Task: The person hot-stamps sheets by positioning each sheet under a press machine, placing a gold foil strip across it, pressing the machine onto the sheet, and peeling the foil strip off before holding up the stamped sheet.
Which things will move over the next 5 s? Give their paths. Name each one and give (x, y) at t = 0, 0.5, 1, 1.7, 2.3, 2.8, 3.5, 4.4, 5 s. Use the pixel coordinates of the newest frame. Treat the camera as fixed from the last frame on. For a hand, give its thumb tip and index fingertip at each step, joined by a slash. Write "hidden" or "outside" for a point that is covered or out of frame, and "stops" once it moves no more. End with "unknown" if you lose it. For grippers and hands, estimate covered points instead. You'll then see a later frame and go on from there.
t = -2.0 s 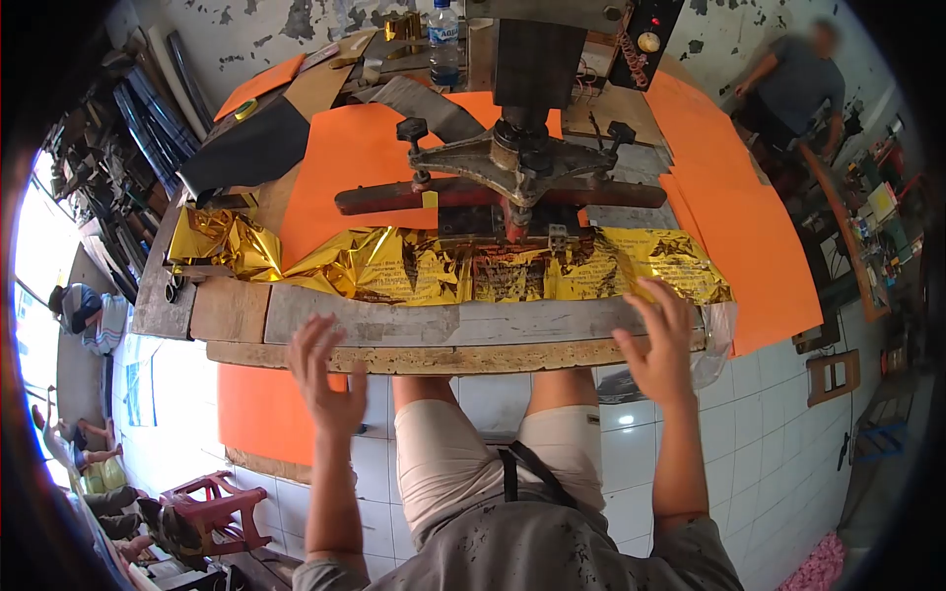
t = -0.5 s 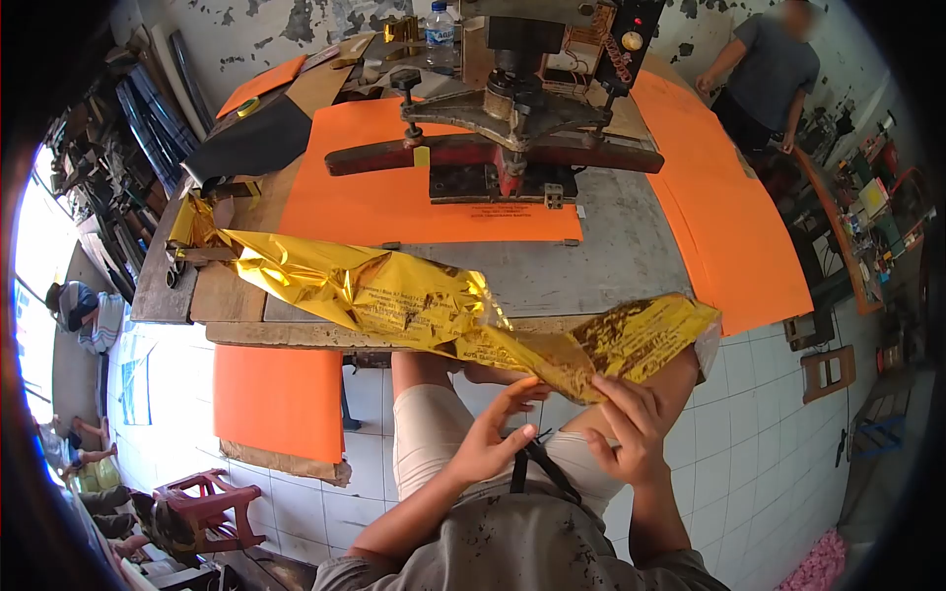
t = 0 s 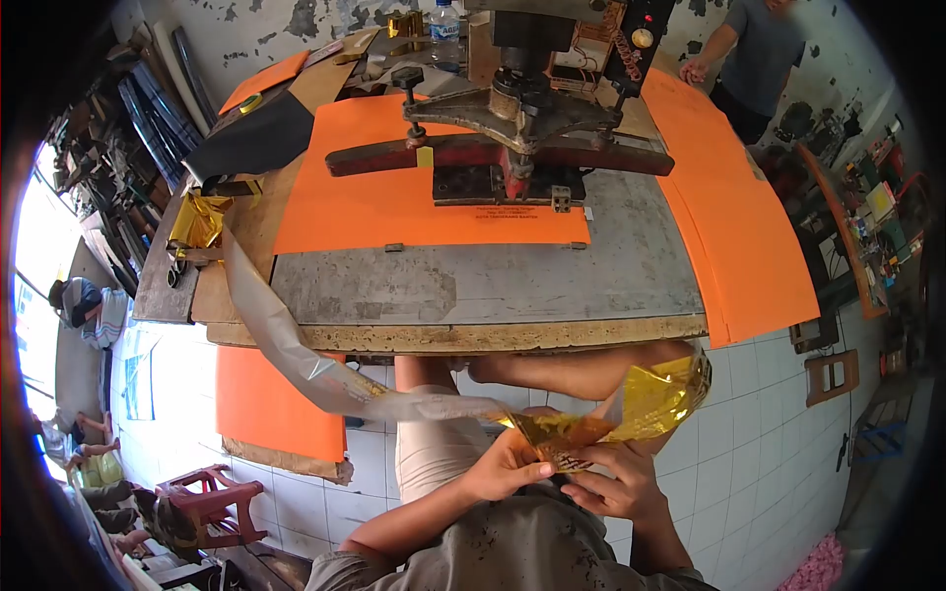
gold foil strip: (429, 406) (430, 456) (436, 478) (407, 483) (420, 465) (573, 413) stops
orange sheet: (399, 199) (399, 199) (399, 199) (399, 199) (399, 199) (399, 199) (403, 190) (402, 177) (441, 297)
left hand: (552, 460)/(562, 425) (533, 512)/(540, 475) (503, 540)/(530, 495) (426, 493)/(456, 451) (294, 452)/(299, 442) (219, 427)/(211, 421) (292, 241)/(275, 228) (272, 192)/(264, 181) (273, 396)/(281, 372)
right hand: (566, 488)/(585, 479) (626, 469)/(639, 412) (595, 497)/(589, 458) (615, 451)/(622, 441) (590, 411)/(593, 399) (718, 349)/(710, 359) (583, 215)/(594, 199) (590, 189)/(590, 184) (605, 364)/(611, 351)

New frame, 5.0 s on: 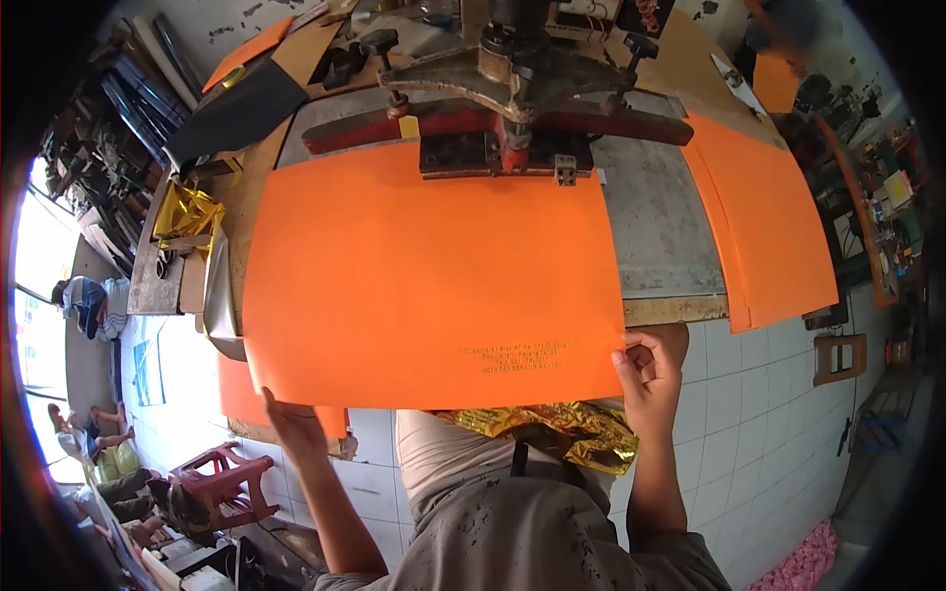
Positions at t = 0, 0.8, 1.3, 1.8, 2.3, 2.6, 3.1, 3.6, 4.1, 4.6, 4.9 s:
orange sheet: (432, 281) (444, 281) (444, 280) (445, 279) (445, 279) (442, 282) (434, 284) (430, 285) (429, 284) (433, 286) (451, 298)
left hand: (263, 390)/(270, 362) (472, 388)/(482, 369) (466, 376)/(498, 353) (459, 368)/(504, 352) (450, 368)/(503, 349) (449, 376)/(496, 356) (424, 385)/(460, 359) unknown
right hand: (617, 355)/(624, 340) (616, 367)/(623, 353) (618, 367)/(624, 355) (622, 368)/(631, 358) (624, 369)/(633, 357) (622, 369)/(631, 357) (622, 365)/(629, 353) (620, 364)/(626, 351) (621, 364)/(627, 351) (629, 345)/(627, 320) (639, 370)/(641, 323)

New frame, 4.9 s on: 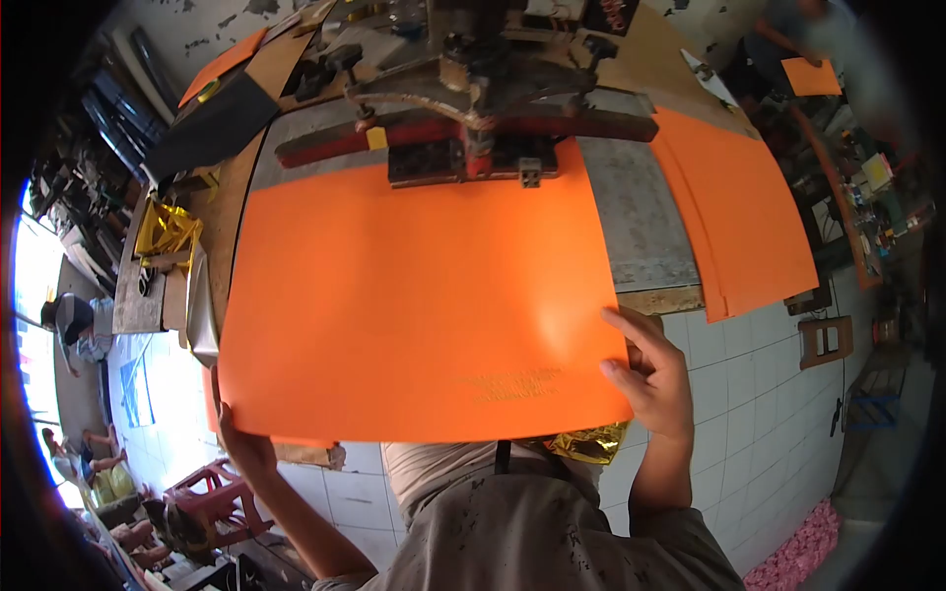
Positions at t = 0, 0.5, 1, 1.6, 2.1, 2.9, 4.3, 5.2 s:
orange sheet: (421, 303) (676, 291) (742, 216) stops
orange sheet: (211, 402) (211, 402) (211, 402) (211, 402) (264, 405) (199, 528) (410, 208) (364, 184)
left hand: (219, 408)/(223, 377) (587, 430)/(585, 344) (540, 459)/(545, 444) (333, 402)/(312, 395) (308, 404)/(305, 407) (345, 492)/(290, 467) (264, 151)/(269, 142) (262, 121)/(264, 116)
right hand: (611, 364)/(610, 318) (826, 298)/(825, 259) (763, 250)/(776, 229) (747, 262)/(762, 240) (564, 390)/(579, 358) (291, 515)/(261, 460) (577, 140)/(568, 122) (548, 101)/(540, 83)

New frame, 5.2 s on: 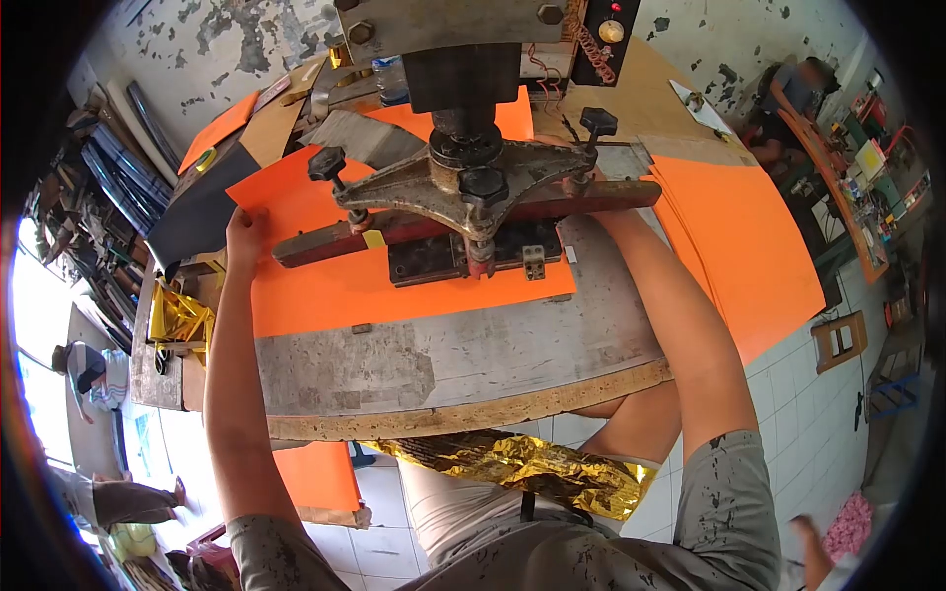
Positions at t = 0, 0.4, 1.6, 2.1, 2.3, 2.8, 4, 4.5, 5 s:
gold foil strip: (473, 455) (473, 455) (473, 455) (473, 455) (473, 455) (473, 455) (473, 455) (473, 455) (432, 456)
left hand: (261, 207)/(262, 200) (273, 285)/(265, 263) (345, 356)/(336, 321) (350, 357)/(339, 322) (351, 358)/(338, 328) (351, 360)/(342, 327) (350, 362)/(342, 332) (315, 374)/(308, 356) (319, 443)/(323, 444)
right hand: (545, 175)/(534, 154) (587, 251)/(577, 223) (578, 324)/(572, 283) (580, 323)/(576, 283) (578, 323)/(574, 284) (575, 325)/(573, 285) (578, 326)/(574, 288) (588, 347)/(586, 324) (493, 448)/(505, 440)

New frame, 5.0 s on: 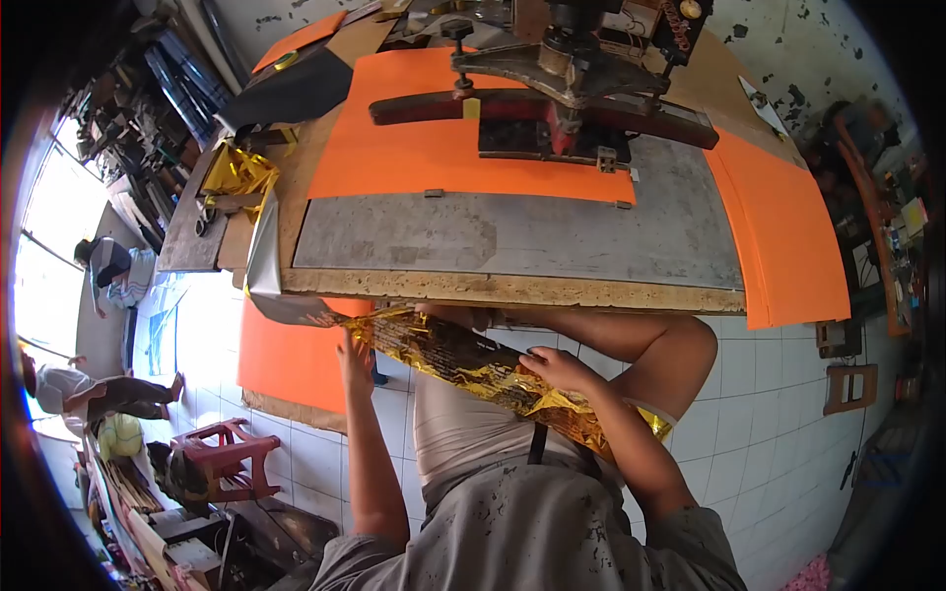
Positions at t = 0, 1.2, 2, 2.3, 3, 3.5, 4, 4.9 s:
gold foil strip: (458, 362) (509, 293) (529, 223) (526, 203) (512, 210) (518, 195) (523, 200) (520, 185)
left hand: (345, 331)/(346, 338) (331, 231)/(330, 226) (349, 190)/(346, 156) (353, 186)/(344, 153) unknown
right hand: (522, 364)/(534, 361) (801, 341)/(804, 350) (788, 271)/(791, 279) (773, 220)/(779, 226) (759, 194)/(765, 198) (758, 192)/(763, 194) (756, 190)/(762, 192) (645, 248)/(651, 218)

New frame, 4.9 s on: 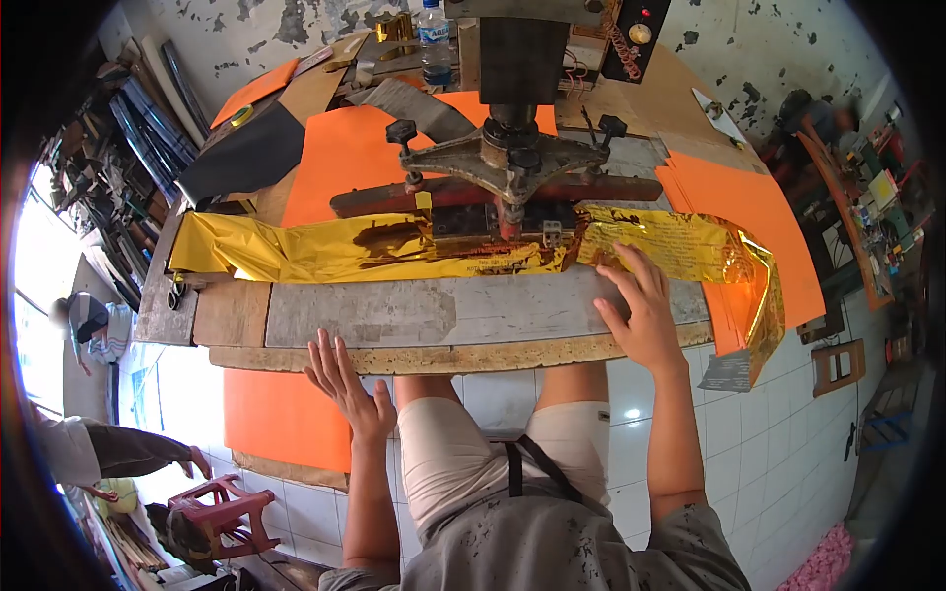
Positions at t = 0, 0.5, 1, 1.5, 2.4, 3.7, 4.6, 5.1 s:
gold foil strip: (473, 254) (470, 248) (468, 246) (466, 250) (464, 357) (427, 368) (432, 370) (407, 380)
left hand: (379, 378)/(336, 336) (378, 382)/(338, 341) (377, 379)/(339, 340) (379, 381)/(337, 342) (547, 454)/(553, 412) (536, 467)/(542, 426) (519, 462)/(526, 423) (386, 449)/(375, 403)
right hand: (602, 303)/(606, 273) (594, 304)/(594, 271) (589, 301)/(593, 265) (586, 315)/(593, 277) (556, 491)/(559, 465) (635, 430)/(641, 430) (631, 424)/(639, 427) (577, 445)/(580, 438)

